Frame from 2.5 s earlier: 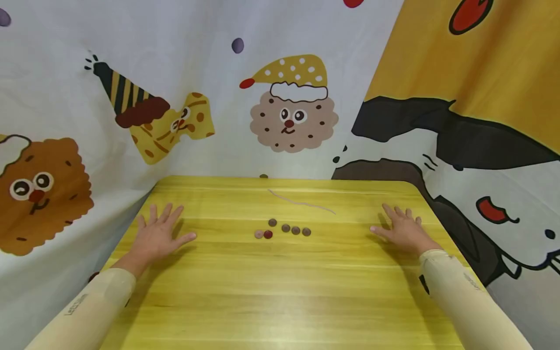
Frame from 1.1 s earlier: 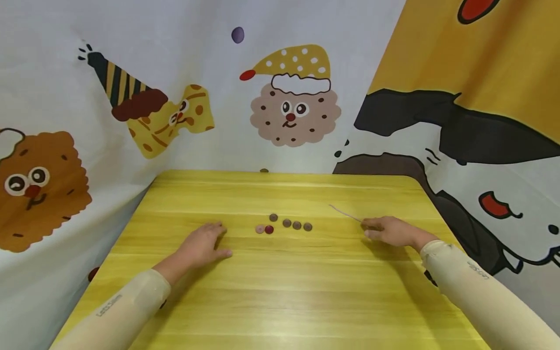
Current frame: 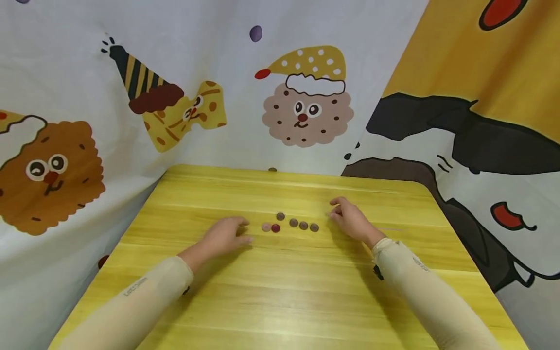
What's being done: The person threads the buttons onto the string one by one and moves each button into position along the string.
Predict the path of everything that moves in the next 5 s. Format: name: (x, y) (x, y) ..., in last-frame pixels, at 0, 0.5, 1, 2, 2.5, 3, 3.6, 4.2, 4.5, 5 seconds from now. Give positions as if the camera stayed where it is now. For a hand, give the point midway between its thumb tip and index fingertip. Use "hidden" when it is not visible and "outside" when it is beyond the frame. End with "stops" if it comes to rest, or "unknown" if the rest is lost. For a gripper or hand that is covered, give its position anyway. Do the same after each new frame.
thin pink string: (333, 214) (348, 220) (366, 227) (320, 225) (339, 237) (339, 236) (339, 237) (327, 214) stops
round brown button: (314, 227) (314, 227) (314, 227) (314, 227) (314, 227) (314, 227) (317, 229) (303, 210) stops
left hand: (253, 233) (320, 228) (319, 229) (319, 226) (312, 228) (319, 227) (320, 230) (301, 208) stops
right hand: (332, 209) (323, 222) (320, 226) (320, 229) (332, 223) (334, 223) (335, 223) (314, 211) stops

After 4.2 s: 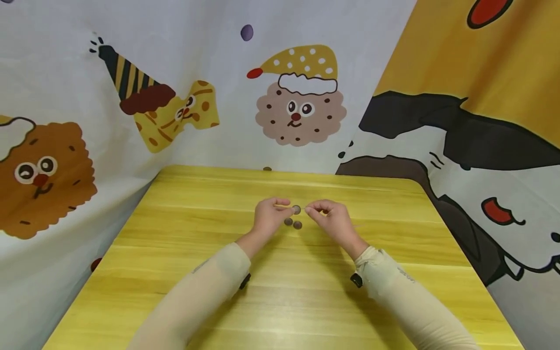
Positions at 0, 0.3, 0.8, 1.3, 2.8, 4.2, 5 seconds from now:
thin pink string: (320, 213) (318, 213) (318, 213) (316, 214) (301, 214) (297, 212) (302, 211)

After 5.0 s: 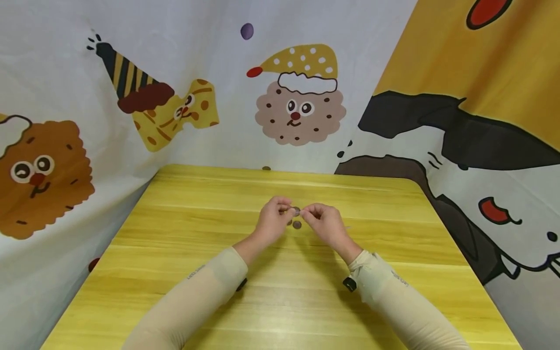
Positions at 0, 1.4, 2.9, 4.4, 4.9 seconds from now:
thin pink string: (302, 211) (302, 211) (296, 214) (299, 217) (319, 217)
round brown button: (297, 211) (297, 209) (296, 216) (301, 221) (327, 220)
right hand: (303, 214) (303, 214) (297, 218) (296, 226) (324, 221)

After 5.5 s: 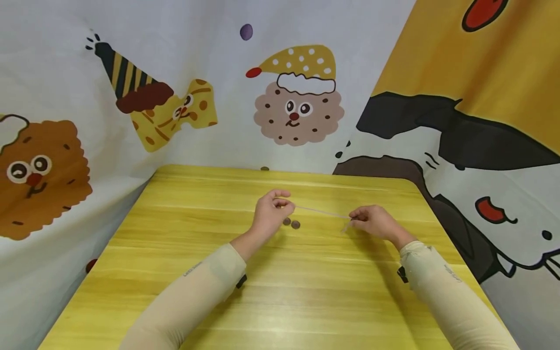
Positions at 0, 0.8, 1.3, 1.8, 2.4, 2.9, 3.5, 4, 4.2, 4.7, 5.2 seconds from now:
thin pink string: (324, 213) (323, 216) (323, 227) (319, 226) (313, 221) (315, 220) (309, 225) (318, 230) stops
round brown button: (296, 225) (296, 225) (296, 225) (296, 225) (296, 225) (296, 225) (296, 225) (296, 225) (296, 225) (298, 224) (299, 211)
left hand: (295, 202) (292, 207) (295, 211) (299, 210) (297, 208) (299, 209) (299, 209) (293, 213) (295, 219) (300, 220) (297, 208)
right hand: (352, 220) (357, 227) (365, 223) (318, 210) (302, 219) (303, 221) (305, 219) (310, 219) stops

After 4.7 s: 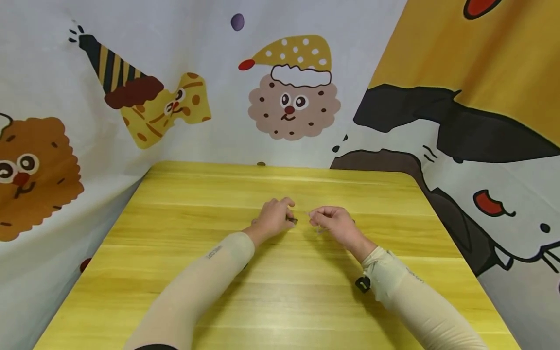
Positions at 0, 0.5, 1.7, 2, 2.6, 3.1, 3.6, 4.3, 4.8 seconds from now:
thin pink string: (318, 229) (318, 226) hidden hidden hidden hidden hidden hidden (299, 216)
round brown button: (294, 221) (295, 207) (295, 206) (294, 204) (295, 205) (296, 206) (297, 208) (295, 214) (298, 220)
left hand: (297, 216) (293, 204) (293, 205) (292, 203) (293, 204) (295, 206) stops
right hand: (311, 216) (309, 215) (303, 211) (303, 211) (302, 210) (300, 212) (300, 207) (297, 214) (295, 222)

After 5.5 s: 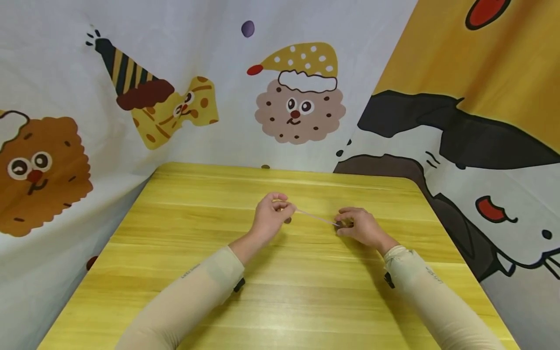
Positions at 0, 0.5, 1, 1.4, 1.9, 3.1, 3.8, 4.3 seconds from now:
thin pink string: (318, 218) (320, 215) (319, 218) (306, 216) (302, 218) (310, 226) (309, 223) (302, 218)
round brown button: (339, 225) (350, 224) stops
round brown button: (288, 220) (288, 220) (288, 220) (288, 220) hidden (290, 218) (291, 209) (292, 204)
right hand: (338, 227) (349, 226) (307, 213) (300, 218) (302, 220) (309, 222) (308, 219) (301, 214)

